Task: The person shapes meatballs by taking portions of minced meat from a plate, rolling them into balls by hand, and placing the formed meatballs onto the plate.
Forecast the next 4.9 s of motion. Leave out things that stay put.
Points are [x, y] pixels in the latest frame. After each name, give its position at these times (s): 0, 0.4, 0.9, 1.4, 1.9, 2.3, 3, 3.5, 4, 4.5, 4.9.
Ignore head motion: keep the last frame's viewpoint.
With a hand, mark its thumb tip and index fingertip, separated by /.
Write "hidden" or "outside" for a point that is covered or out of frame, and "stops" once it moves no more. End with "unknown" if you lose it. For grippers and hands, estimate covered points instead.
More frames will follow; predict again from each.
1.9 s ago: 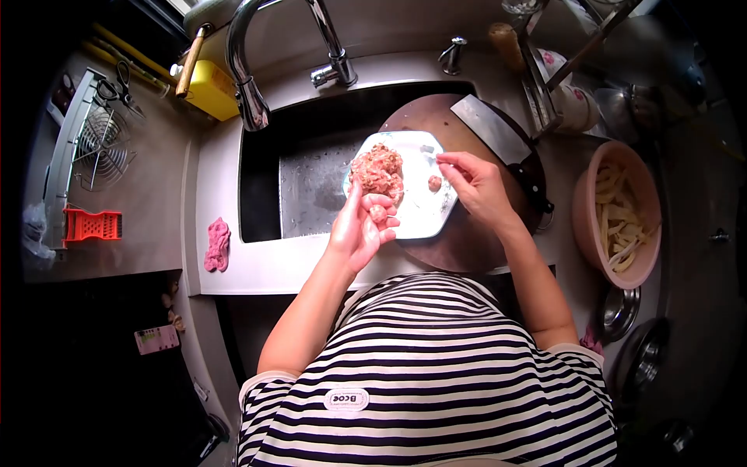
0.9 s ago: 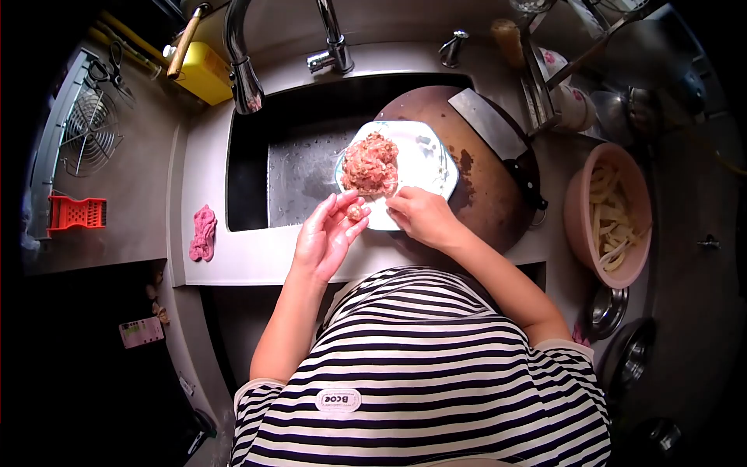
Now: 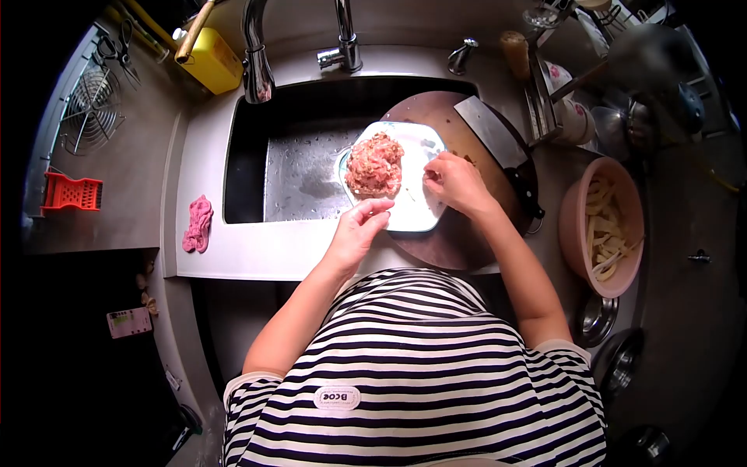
small raw meatball: [431, 175] hidden hidden hidden hidden hidden [472, 214] [468, 209] [433, 200] [392, 191] hidden
left hand: [385, 215]/[392, 206] [382, 217]/[389, 212] [385, 214]/[390, 206] [388, 213]/[393, 203] [406, 217]/[410, 202] [397, 217]/[401, 201] [431, 191]/[436, 165] [432, 231]/[435, 226] [411, 195]/[423, 199] [386, 191]/[392, 186] [365, 167]/[364, 203]
right hand: [431, 181]/[431, 175] [409, 204]/[408, 202] [420, 200]/[421, 199] [442, 219]/[445, 219] [438, 212]/[438, 207] [443, 222]/[442, 221] [473, 218]/[468, 213] [468, 214]/[464, 206] [425, 226]/[427, 212] [432, 386]/[421, 370] [419, 378]/[395, 372]

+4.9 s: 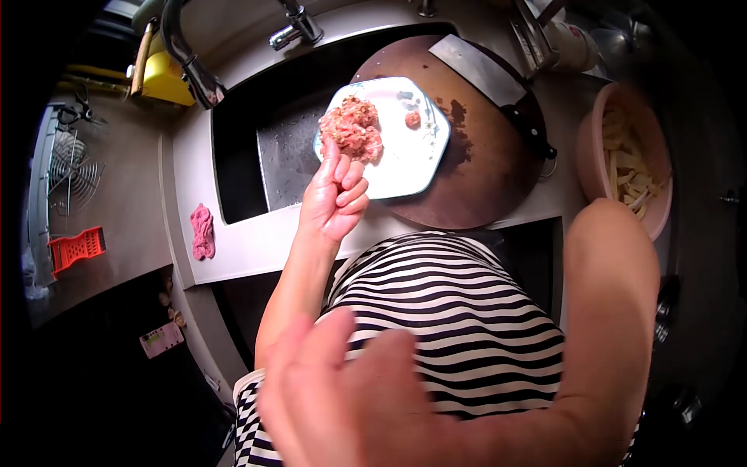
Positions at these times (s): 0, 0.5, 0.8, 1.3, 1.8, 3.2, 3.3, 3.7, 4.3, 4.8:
small raw meatball: hidden hidden hidden hidden hidden hidden hidden hidden [349, 160] [387, 148]
left hand: [326, 140]/[331, 179] [323, 138]/[381, 125] [333, 153]/[389, 146] [312, 135]/[364, 108] [286, 115]/[358, 89] [326, 141]/[394, 112] [308, 124]/[382, 100] [333, 138]/[393, 126] [291, 142]/[351, 135] [330, 148]/[381, 139]
right hand: [374, 389]/[344, 383] [359, 156]/[358, 141] [371, 146]/[371, 137] [326, 183]/[331, 117] [307, 244]/[296, 147] [293, 221]/[279, 108] [321, 184]/[321, 85] [327, 160]/[325, 83] [359, 135]/[365, 95] [367, 151]/[365, 110]

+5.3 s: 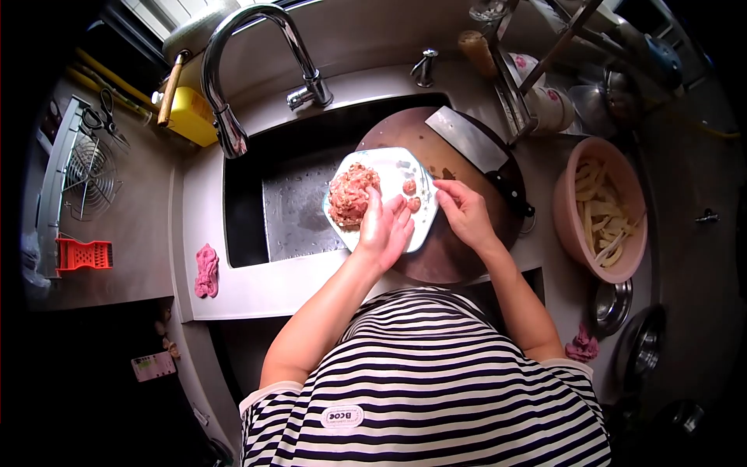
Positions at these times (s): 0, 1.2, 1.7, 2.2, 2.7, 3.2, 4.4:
small raw meatball: hidden hidden hidden [358, 173] [351, 187] [359, 185] hidden
left hand: [369, 186]/[402, 198] [309, 224]/[325, 218] [304, 220]/[319, 215] [302, 218]/[317, 213] [343, 204]/[332, 186] [348, 197]/[343, 178] [304, 194]/[383, 184]
right hand: [439, 194]/[436, 186] [358, 167]/[364, 160] [358, 161]/[360, 160] [353, 168]/[358, 165] [350, 171]/[343, 176] [371, 179]/[359, 170] [348, 204]/[349, 205]

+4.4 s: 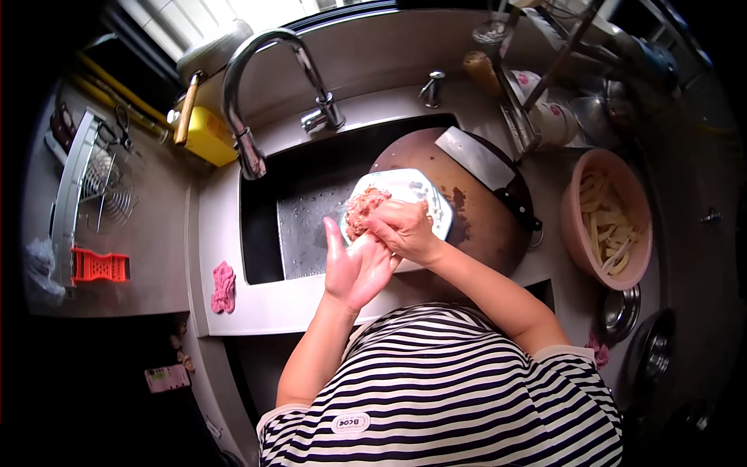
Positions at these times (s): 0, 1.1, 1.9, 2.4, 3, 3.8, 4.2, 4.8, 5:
left hand: [325, 215]/[399, 206] [345, 222]/[373, 198] [339, 220]/[357, 220] [349, 215]/[379, 215] [343, 237]/[400, 241] [370, 229]/[379, 266] [384, 235]/[398, 242] [376, 229]/[384, 262] [434, 257]/[429, 263]
right hand: [367, 224]/[368, 226] [328, 253]/[327, 193] [353, 257]/[347, 207] [353, 278]/[339, 245] [387, 207]/[389, 226] [423, 231]/[405, 245] [449, 205]/[447, 234] [433, 232]/[421, 241] [435, 218]/[406, 234]

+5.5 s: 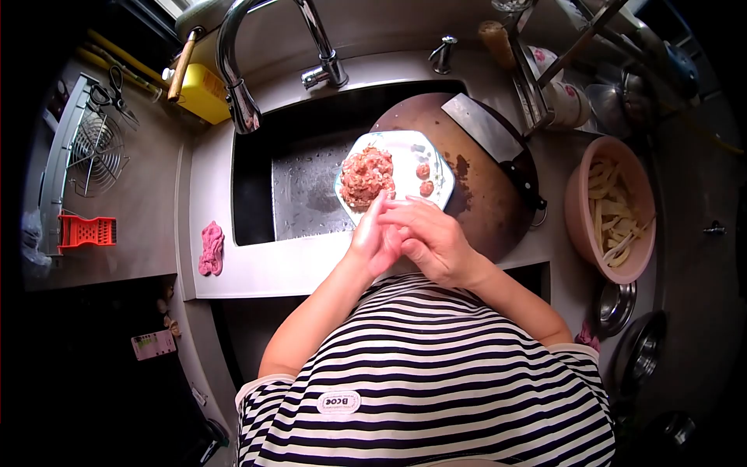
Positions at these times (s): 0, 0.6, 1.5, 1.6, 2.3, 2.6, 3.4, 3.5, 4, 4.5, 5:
small raw meatball: hidden [427, 224] hidden hidden hidden hidden hidden hidden hidden hidden [408, 203]
left hand: [378, 186]/[414, 197] [385, 192]/[429, 203] [355, 184]/[406, 180] [331, 186]/[386, 178] [329, 182]/[366, 157] [329, 183]/[363, 162] [307, 186]/[364, 171] [307, 186]/[359, 166] [323, 186]/[375, 168] [326, 188]/[338, 228] [305, 179]/[349, 175]
right hand: [407, 243]/[391, 214] [436, 183]/[400, 201] [378, 203]/[387, 165] [348, 243]/[343, 195] [310, 244]/[308, 177] [318, 220]/[315, 163] [328, 239]/[321, 169] [320, 288]/[300, 212] [314, 284]/[298, 208] [372, 192]/[373, 151] [404, 167]/[399, 195]

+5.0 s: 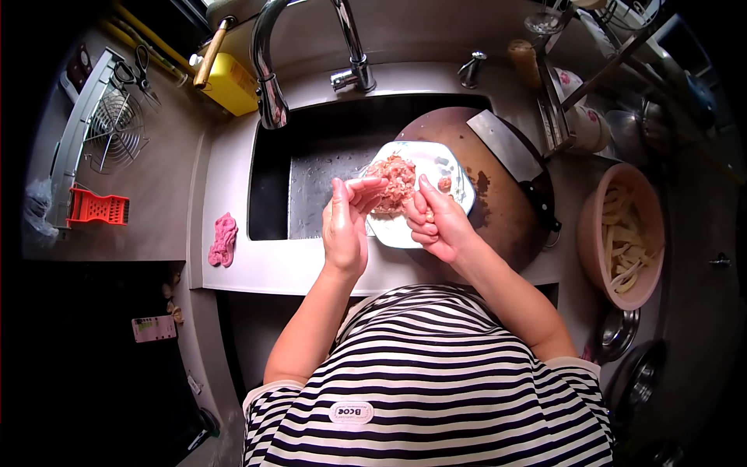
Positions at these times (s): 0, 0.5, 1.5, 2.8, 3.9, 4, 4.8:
left hand: [333, 181]/[376, 182] [368, 190]/[373, 224] [363, 189]/[377, 227] [420, 195]/[433, 209] [363, 214]/[379, 216] [365, 212]/[380, 215] [367, 202]/[389, 199]
right hand: [430, 178]/[423, 207] [431, 178]/[394, 200] [443, 188]/[408, 201] [492, 197]/[485, 192] [392, 176]/[389, 165] [392, 187]/[384, 171] [389, 244]/[373, 230]

